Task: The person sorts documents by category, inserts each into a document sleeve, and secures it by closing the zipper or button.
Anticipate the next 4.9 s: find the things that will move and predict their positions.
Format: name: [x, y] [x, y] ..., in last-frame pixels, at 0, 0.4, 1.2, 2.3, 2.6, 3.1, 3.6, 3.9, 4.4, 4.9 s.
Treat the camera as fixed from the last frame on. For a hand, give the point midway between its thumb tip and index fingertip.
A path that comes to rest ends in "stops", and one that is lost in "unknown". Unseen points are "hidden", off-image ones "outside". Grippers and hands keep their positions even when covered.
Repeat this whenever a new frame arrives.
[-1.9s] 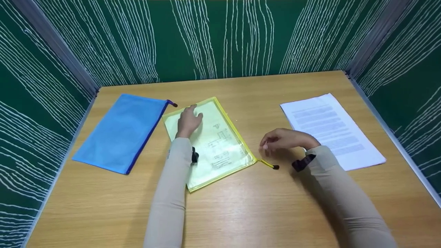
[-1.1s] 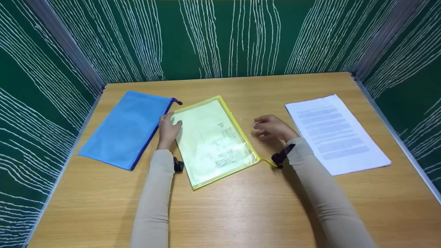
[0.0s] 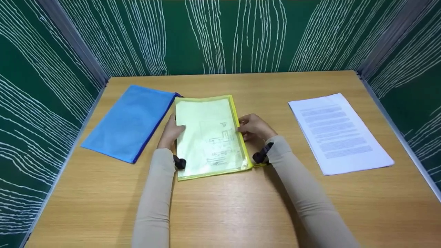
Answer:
yellow zippered document sleeve: [210, 136] [210, 136] [226, 130] [260, 125] [264, 127] [267, 130] stops
left hand: [188, 117] [187, 118] [203, 113] [235, 110] [241, 112] [243, 116] [244, 123] [243, 125] [243, 116] [225, 112]
right hand: [245, 125] [245, 124] [264, 120] [298, 116] [303, 117] [304, 120] [303, 123] [303, 124] [307, 117] [325, 108]

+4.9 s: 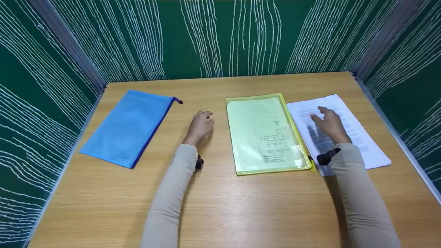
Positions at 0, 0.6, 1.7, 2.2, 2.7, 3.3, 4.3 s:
blue zippered document sleeve: [129, 128] [129, 128] [128, 127] [128, 126] [129, 126] [131, 128] [144, 129]
stack of white printed papers: [334, 133] [334, 133] [332, 135] [332, 134] [332, 133] [335, 132] [331, 123]
left hand: [222, 115] [191, 115] [163, 125] [163, 126] [164, 126] [169, 125] [181, 124]
right hand: [322, 109] [344, 113] [359, 129] unknown

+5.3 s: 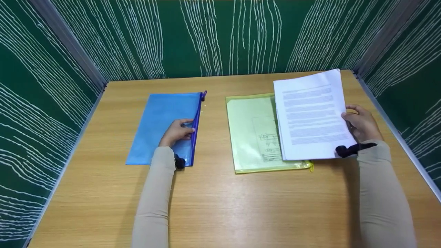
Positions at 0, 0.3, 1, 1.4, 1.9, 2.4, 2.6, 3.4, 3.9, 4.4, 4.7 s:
blue zippered document sleeve: [165, 127] [172, 127] [182, 127] [186, 127] [188, 128] [187, 128] [188, 128] [190, 128] stops
stack of white printed papers: [312, 116] [305, 114] [282, 113] [270, 114] [258, 115] [252, 119] [251, 121] [250, 121] [250, 122] [245, 124] [244, 125]
left hand: [203, 123] [210, 121] [217, 118] [220, 117] [222, 117] [222, 118] [222, 118] [227, 121] stops
right hand: [349, 109] [341, 109] [319, 108] [307, 111] [295, 112] [289, 114] [287, 115] [284, 108] [282, 110] [277, 112] [275, 114]

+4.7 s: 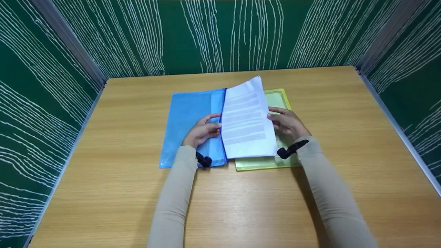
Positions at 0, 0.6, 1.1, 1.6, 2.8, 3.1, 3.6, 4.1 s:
blue zippered document sleeve: [193, 127] [194, 127] [195, 127] [196, 128] [199, 127] stops
stack of white printed papers: [245, 122] [241, 123] [236, 124] [232, 124] stops
right hand: [276, 111] [271, 113] [264, 115] [260, 116] [248, 119] [247, 119] [245, 119] [243, 121]

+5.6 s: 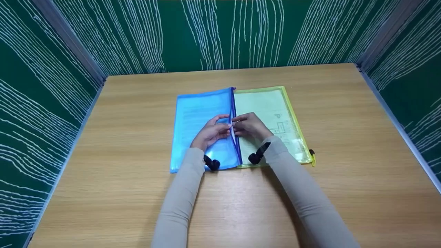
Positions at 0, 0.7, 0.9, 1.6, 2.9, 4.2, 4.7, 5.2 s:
left hand: [239, 119] [240, 120] [236, 117] [228, 105] unknown
right hand: [241, 122] [250, 120] [252, 118] [254, 110] [246, 92] [244, 87] [242, 91] [243, 91]

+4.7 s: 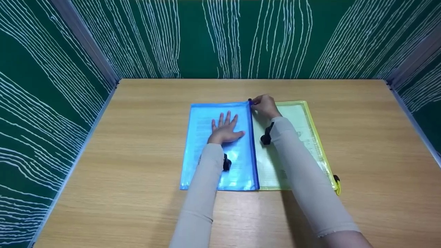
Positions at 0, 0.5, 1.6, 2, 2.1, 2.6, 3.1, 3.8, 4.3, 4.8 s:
right hand: [260, 104] [261, 104] [271, 107] [271, 111] [270, 111] [270, 115] [271, 119] [275, 122] [276, 124] [276, 127]

